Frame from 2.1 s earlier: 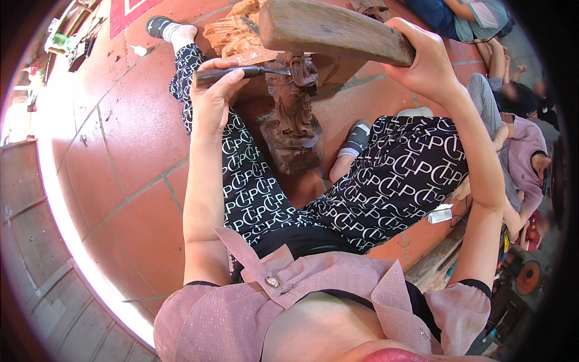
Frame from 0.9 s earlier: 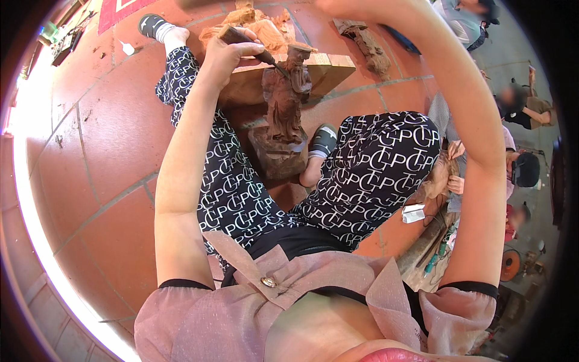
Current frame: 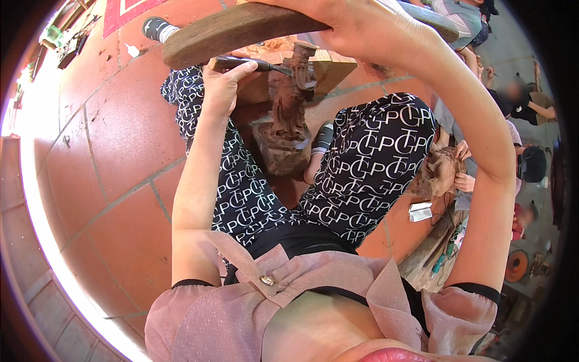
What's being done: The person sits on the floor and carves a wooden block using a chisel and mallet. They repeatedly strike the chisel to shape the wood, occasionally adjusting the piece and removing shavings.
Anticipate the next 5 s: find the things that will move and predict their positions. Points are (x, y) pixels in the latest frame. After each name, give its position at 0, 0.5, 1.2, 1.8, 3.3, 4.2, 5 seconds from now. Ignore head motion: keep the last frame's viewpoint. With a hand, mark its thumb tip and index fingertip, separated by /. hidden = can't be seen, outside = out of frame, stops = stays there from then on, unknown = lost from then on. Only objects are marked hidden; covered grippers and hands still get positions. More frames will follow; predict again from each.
dark-handled carving chisel: (253, 64) (265, 57) (266, 62) (266, 69) (286, 83) (280, 145) (300, 145)
long wooden mallet bar: (312, 18) (291, 7) (356, 27) (336, 34) (348, 49) (361, 57) (374, 70)
left hand: (253, 65)/(244, 53) (277, 61)/(270, 50) (276, 62)/(273, 49) (262, 68)/(255, 56) (297, 91)/(282, 65) (287, 157)/(283, 130) (311, 155)/(309, 139)
right hand: (310, 26)/outside (310, 16)/outside (343, 29)/outside (343, 39)/(284, 4) (354, 57)/(327, 18) (365, 64)/(344, 34) (381, 98)/(387, 88)

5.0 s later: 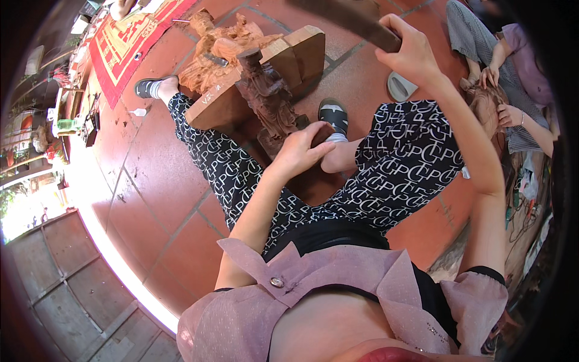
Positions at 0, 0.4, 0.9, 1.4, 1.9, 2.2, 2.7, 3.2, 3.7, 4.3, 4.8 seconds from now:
dark-handled carving chisel: (317, 137) (324, 147) (322, 157) (326, 145) (340, 104) (321, 86) (314, 82) (310, 81) (320, 91) (313, 82) (309, 83)
long wooden mallet bar: (353, 20) (372, 55) (359, 72) (345, 87) (396, 84) (372, 146) (363, 152) (368, 141) (370, 147) (377, 146) (370, 147)
left hand: (331, 144)/(325, 126) (328, 153)/(328, 142) (330, 166)/(331, 147) (324, 147)/(329, 137) (348, 115)/(354, 91) (361, 97)/(366, 76) (349, 93)/(345, 78) (345, 90)/(340, 77) (353, 104)/(351, 88) (347, 92)/(342, 77) (350, 92)/(343, 79)
right hand: (379, 48)/(380, 34) (351, 66)/(356, 57) (343, 77)/(352, 69) (336, 95)/(345, 84) (392, 60)/(383, 63) (369, 133)/(359, 137) (358, 142)/(354, 149) (359, 141)/(362, 134) (357, 148)/(362, 142) (362, 146)/(367, 140) (356, 156)/(363, 142)

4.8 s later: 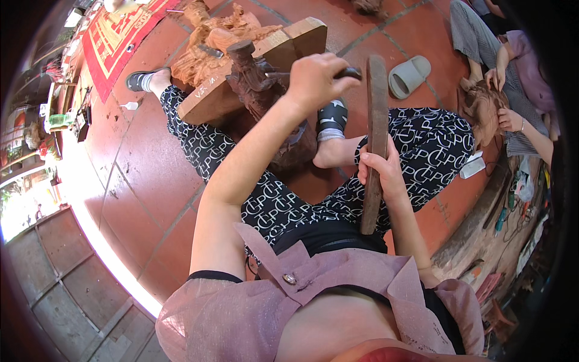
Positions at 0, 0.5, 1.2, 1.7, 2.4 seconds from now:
dark-handled carving chisel: (313, 74) (313, 111) (275, 87) (275, 75) (276, 69)
long wooden mallet bar: (377, 145) (368, 150) (363, 149) (364, 148) (423, 144)
left hand: (358, 86)/(350, 71) (330, 113)/(305, 79) (291, 90)/(259, 62) (290, 86)/(260, 61) (296, 72)/(283, 65)
right hand: (363, 154)/(369, 139) (359, 148)/(359, 141) (353, 149)/(353, 140) (354, 150)/(352, 140) (429, 179)/(403, 138)

